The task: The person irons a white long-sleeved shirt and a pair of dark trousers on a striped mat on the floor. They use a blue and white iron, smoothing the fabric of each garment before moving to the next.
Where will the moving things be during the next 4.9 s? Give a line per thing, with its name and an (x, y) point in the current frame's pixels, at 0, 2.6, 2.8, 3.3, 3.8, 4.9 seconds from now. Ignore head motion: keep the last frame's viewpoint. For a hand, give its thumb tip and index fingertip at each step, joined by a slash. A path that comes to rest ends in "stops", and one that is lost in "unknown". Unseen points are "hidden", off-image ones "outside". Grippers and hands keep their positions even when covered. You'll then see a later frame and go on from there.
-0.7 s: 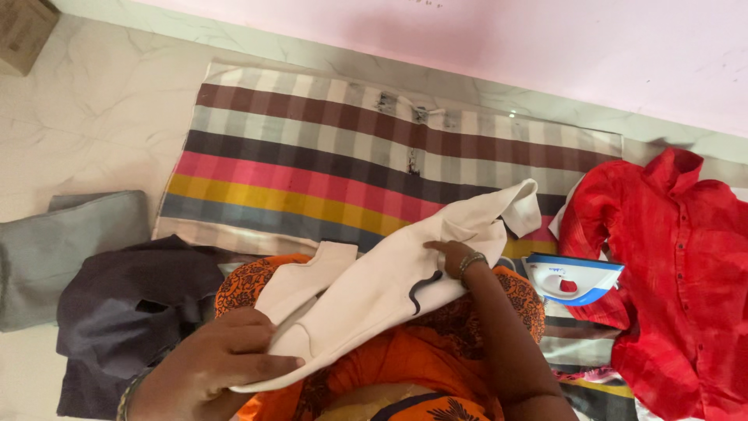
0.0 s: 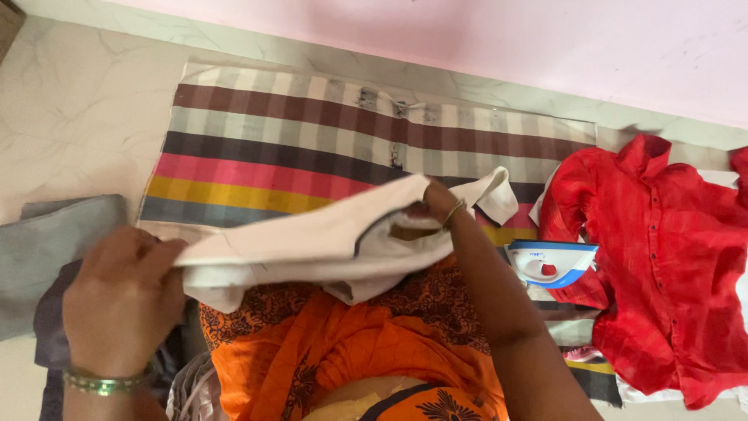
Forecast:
white long-sleeved shirt: (339, 240) (665, 226) (674, 218) (680, 223) (694, 220) (702, 249)
left hand: (176, 268)/(183, 248) (587, 159)/(566, 137) (569, 181)/(544, 190) (588, 179)/(579, 186) (606, 138)/(597, 145) (571, 139)/(562, 138)
right hand: (406, 192)/(402, 194) (649, 262)/(670, 262) (635, 289)/(663, 285) outside (664, 305)/(655, 321) (716, 404)/(724, 409)

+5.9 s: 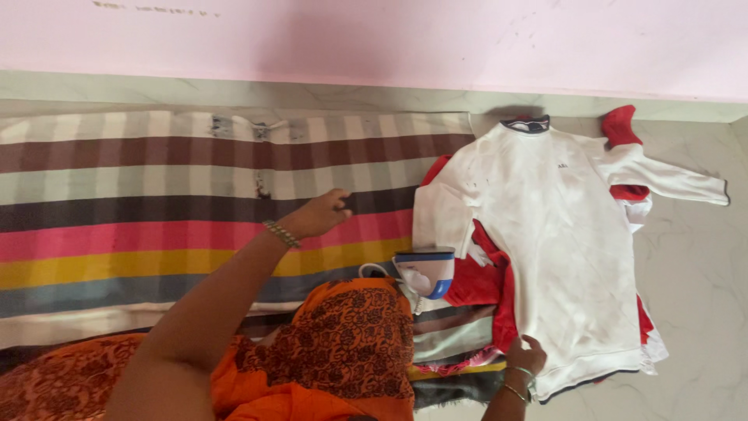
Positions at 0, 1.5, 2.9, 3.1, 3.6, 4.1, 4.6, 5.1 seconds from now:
white long-sleeved shirt: (561, 240) (508, 208) stops
dark trousers: hidden outside (92, 346) outside (177, 205) (255, 215) (244, 220) (240, 252)
left hand: (348, 214)/(345, 195) outside outside outside (140, 253)/(128, 254) (196, 280)/(193, 271) (193, 278)/(183, 267) (160, 258)/(153, 265)
right hand: (519, 330)/(526, 328) (290, 272)/(287, 264) (234, 296)/(230, 288) (253, 224)/(249, 220) (346, 197)/(376, 172) (279, 269)/(290, 243) (300, 238)/(315, 221) (264, 380)/(259, 381)

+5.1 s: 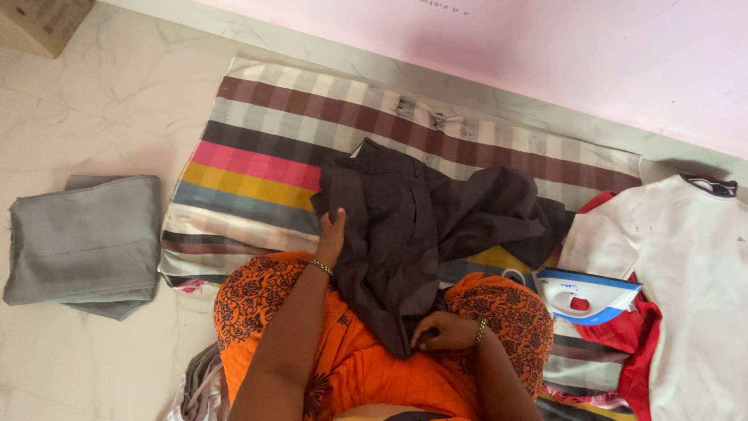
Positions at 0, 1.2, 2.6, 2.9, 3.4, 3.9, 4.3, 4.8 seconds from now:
dark trousers: (415, 228) (425, 224) (416, 297) (424, 290) (383, 144) (363, 166) (366, 165) (370, 162)
left hand: (343, 209)/(326, 212) (337, 199)/(338, 196) (352, 396)/(412, 410) (354, 373)/(417, 370) (236, 55)/(218, 25) (353, 231)/(330, 206) (386, 277)/(353, 244) (324, 205)/(316, 184)
right hand: (419, 349)/(411, 347) (383, 294)/(358, 267) (401, 276)/(399, 253) (432, 252)/(435, 241) outside (445, 227)/(448, 215) (473, 257)/(490, 232) (489, 215)/(492, 212)

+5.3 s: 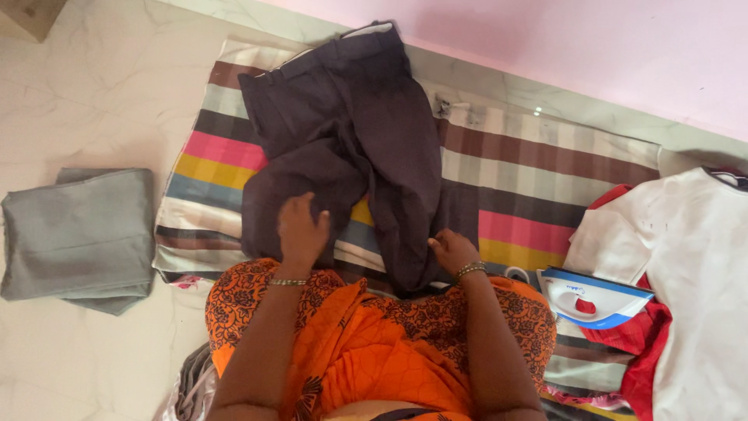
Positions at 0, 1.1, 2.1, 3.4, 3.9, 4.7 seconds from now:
dark trousers: (356, 158) (351, 170) (348, 159) (297, 145) (328, 162) (308, 151)
left hand: (326, 212)/(309, 192) (321, 209)/(327, 206) (370, 211)/(354, 218) (122, 98)/(100, 87) (356, 110)/(370, 74) (386, 121)/(402, 111)
right hand: (431, 241)/(440, 239) (525, 262)/(529, 250) (435, 273)/(449, 275) (441, 272)/(453, 281) (444, 277)/(457, 286) (460, 277)/(453, 267)

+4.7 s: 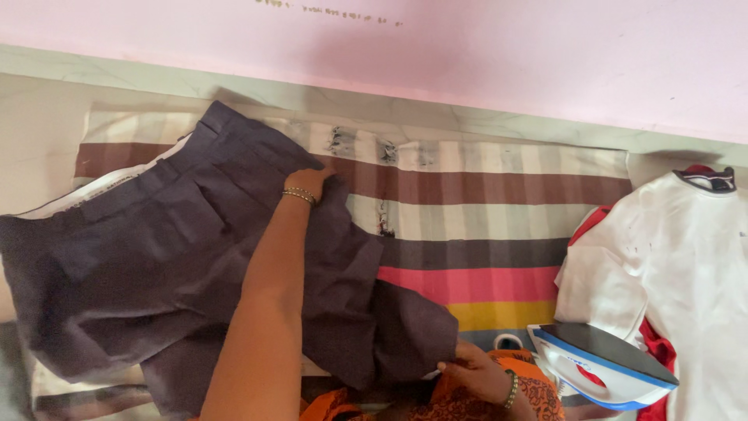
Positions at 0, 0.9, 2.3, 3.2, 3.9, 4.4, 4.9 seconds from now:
dark trousers: (228, 251) (249, 255) (213, 244) (227, 237) (218, 243) (217, 234) (226, 237)
left hand: (316, 183)/(332, 168) (277, 198)/(268, 169) (138, 305)/(128, 297) (323, 268)/(326, 271) (292, 267)/(300, 272) (321, 230)/(322, 237) (342, 281)/(335, 286)
right hand: (440, 366)/(429, 353) (519, 315)/(514, 308) (437, 295)/(437, 281) (405, 297)/(399, 281) (483, 270)/(477, 259) (570, 243)/(560, 228) (434, 281)/(444, 260)

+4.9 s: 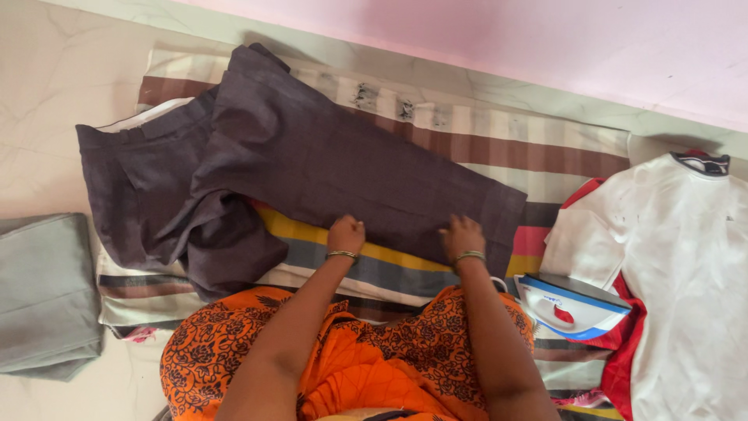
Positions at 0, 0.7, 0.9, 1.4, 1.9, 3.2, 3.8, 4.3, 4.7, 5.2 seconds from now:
blue and white iron: (569, 309) (569, 309) (569, 309) (572, 316) (454, 237) (434, 203) (454, 243) (476, 212) (459, 242) (459, 261)
left hand: (362, 223)/(355, 228) (327, 229)/(314, 206) (362, 249)/(356, 224) (363, 275)/(360, 246) (365, 275)/(359, 247) (370, 266)/(365, 238) (369, 269)/(362, 237) (372, 268)/(363, 237) (367, 269)/(360, 238) (358, 269)/(355, 240)
right hand: (443, 232)/(455, 216) (479, 240)/(490, 233) (539, 284)/(573, 281) (571, 294)/(602, 300) (473, 222)/(474, 200) (441, 187)/(457, 164) (465, 218)/(493, 206) (490, 195)/(520, 186) (461, 229)/(480, 202) (458, 246)/(471, 225)

